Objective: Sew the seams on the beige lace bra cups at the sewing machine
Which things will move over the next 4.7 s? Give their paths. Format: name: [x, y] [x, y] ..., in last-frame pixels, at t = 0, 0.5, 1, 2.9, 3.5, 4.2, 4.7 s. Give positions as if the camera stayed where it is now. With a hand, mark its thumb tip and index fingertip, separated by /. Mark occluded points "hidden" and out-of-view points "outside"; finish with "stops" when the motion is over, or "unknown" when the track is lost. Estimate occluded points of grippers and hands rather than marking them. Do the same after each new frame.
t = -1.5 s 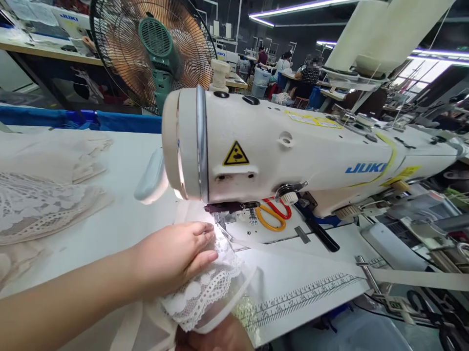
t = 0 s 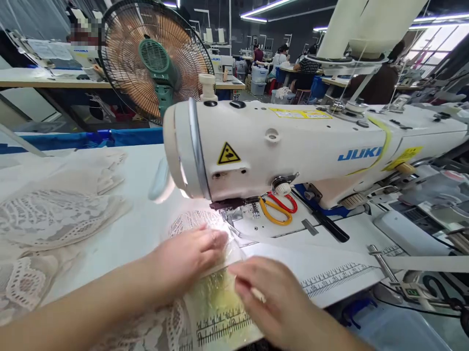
beige lace bra: [176, 278] [174, 270] [179, 246] [194, 257] [194, 248] [199, 247] [199, 247]
left hand: [209, 261]/[221, 259] [213, 278]/[235, 269] [211, 246]/[222, 250] unknown
right hand: [235, 292]/[217, 282] [254, 264]/[238, 265] [243, 259]/[228, 242] [229, 271]/[219, 258] [228, 261]/[222, 239] [224, 260]/[222, 237] [223, 257]/[223, 231]

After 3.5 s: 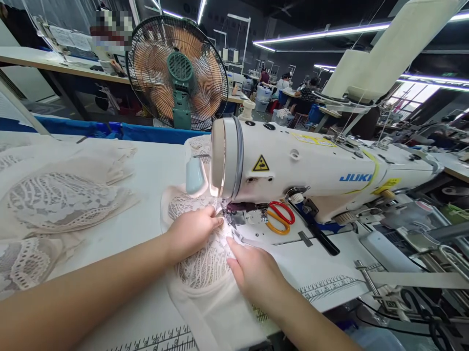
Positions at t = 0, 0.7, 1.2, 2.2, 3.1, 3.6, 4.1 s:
beige lace bra: [199, 246] [204, 245] [205, 244] [206, 244] [207, 234] [207, 229] [211, 226]
left hand: [217, 222]/[216, 227] [215, 224]/[217, 226] [219, 230]/[218, 228] [208, 242]/[217, 238] [206, 241]/[213, 215] [210, 220]/[214, 205] unknown
right hand: [232, 261]/[226, 241] [229, 259]/[226, 238] [229, 256]/[228, 232] [236, 252]/[231, 249] [250, 264]/[228, 231] unknown

